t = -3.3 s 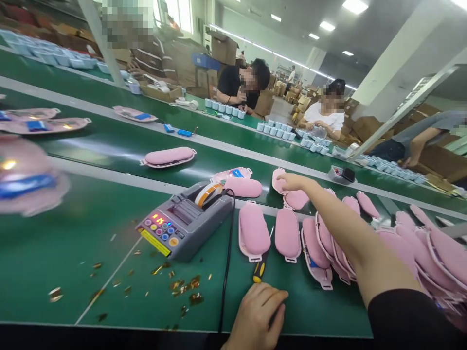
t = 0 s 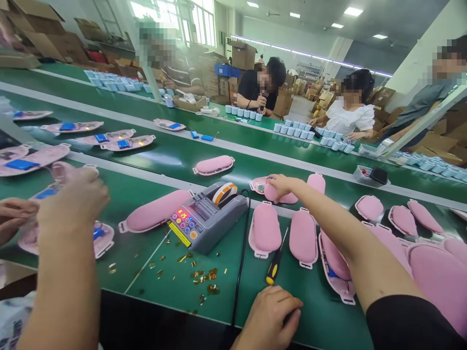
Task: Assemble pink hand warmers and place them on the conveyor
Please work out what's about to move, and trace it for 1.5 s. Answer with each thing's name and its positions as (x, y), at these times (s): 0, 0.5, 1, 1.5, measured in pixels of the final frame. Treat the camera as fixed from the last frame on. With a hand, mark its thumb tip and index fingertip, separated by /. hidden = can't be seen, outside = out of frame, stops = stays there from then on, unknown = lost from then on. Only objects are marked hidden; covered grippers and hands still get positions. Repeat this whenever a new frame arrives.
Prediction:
pink hand warmer: (274, 191) (275, 178) (284, 186) (303, 317)
left hand: (295, 309)/(303, 307) (296, 310)/(302, 306) (297, 307)/(306, 307) outside/(267, 271)
right hand: (274, 204)/(264, 183) (280, 188)/(269, 171) (274, 194)/(267, 177) (285, 349)/(275, 280)

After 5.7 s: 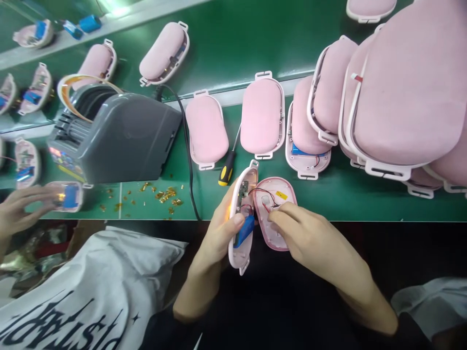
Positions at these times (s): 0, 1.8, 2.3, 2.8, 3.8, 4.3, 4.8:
pink hand warmer: (257, 216) (247, 226) (245, 228) (253, 225) (251, 225) (247, 270) (217, 238)
left hand: (245, 214)/(253, 176) (242, 218)/(246, 186) (244, 221)/(247, 188) (239, 240)/(234, 192) (265, 267)/(235, 193) unknown
right hand: (283, 223)/(269, 223) (252, 201)/(246, 205) (255, 189)/(251, 191) (282, 220)/(290, 195) (265, 242)/(260, 221) (266, 275)/(242, 231) (248, 270)/(236, 224)

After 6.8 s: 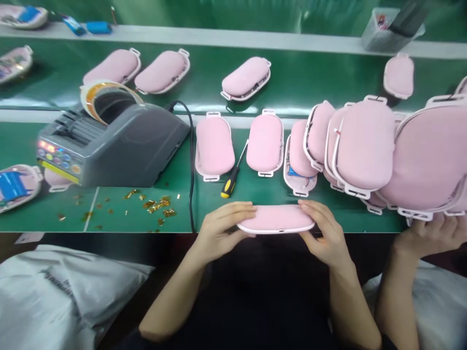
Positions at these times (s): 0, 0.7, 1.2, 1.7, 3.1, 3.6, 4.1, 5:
pink hand warmer: (276, 220) (321, 82) (333, 84) stops
pink hand warmer: (246, 79) (246, 79) (244, 82) (245, 236) (267, 230) (260, 233) (260, 236) (264, 229)
left hand: (254, 232)/(257, 215) (240, 210)/(248, 198) (248, 212)/(255, 197) (229, 267)/(236, 200) unknown
right hand: (297, 224)/(296, 208) (283, 66)/(292, 51) (253, 90)/(229, 65) (227, 237)/(230, 185) (273, 214)/(264, 204) (264, 214)/(258, 214) (267, 218)/(262, 216) (275, 226)/(269, 223)

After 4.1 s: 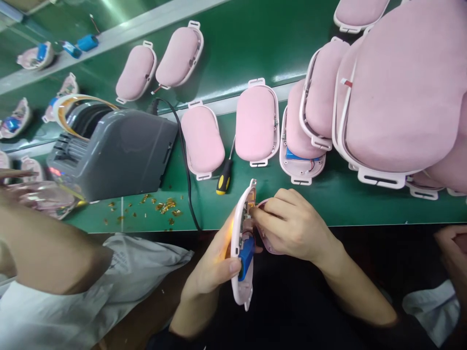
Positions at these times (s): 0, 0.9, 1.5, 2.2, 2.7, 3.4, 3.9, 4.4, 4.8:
pink hand warmer: (250, 241) (256, 231) (250, 235) (246, 235) (247, 229) (244, 243) (234, 249) (243, 267) (236, 245)
left hand: (237, 270)/(250, 204) (241, 244)/(251, 199) (228, 244)/(251, 202) (223, 241)/(247, 217) (231, 247)/(248, 206) (251, 283)/(238, 203) unknown
right hand: (256, 219)/(254, 216) (271, 226)/(263, 224) (252, 215)/(249, 213) (249, 209)/(245, 214) (248, 203)/(248, 194) (268, 238)/(265, 225) (266, 290)/(249, 255) (268, 280)/(255, 261) (273, 263)/(264, 224)

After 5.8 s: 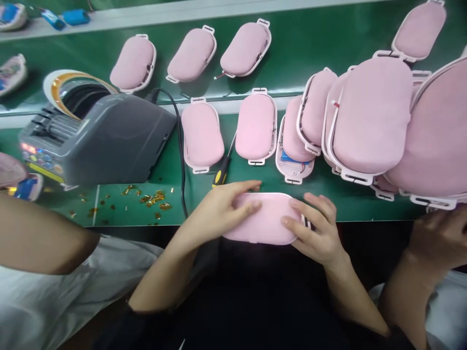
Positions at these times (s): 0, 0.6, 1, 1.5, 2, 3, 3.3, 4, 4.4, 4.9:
pink hand warmer: (263, 219) (259, 212) (268, 218) (272, 229) (287, 106) (333, 60) (344, 48) stops
pink hand warmer: (245, 49) (245, 49) (245, 49) (245, 49) (245, 49) (201, 89) (208, 237) (240, 234) stops
left hand: (261, 210)/(262, 188) (257, 218)/(263, 212) (235, 230)/(240, 222) (248, 256)/(249, 238) (216, 197)/(199, 162) (196, 237)/(161, 190) (193, 265)/(207, 190) (219, 232)/(244, 216) (225, 234)/(247, 213) (227, 232)/(243, 197)
right hand: (284, 224)/(280, 220) (277, 217)/(275, 208) (272, 229)/(269, 215) (262, 241)/(258, 234) (289, 87)/(288, 47) (193, 132)/(171, 68) (194, 230)/(196, 181) (251, 185)/(247, 187) (240, 211)/(231, 215) (238, 215)/(232, 219)

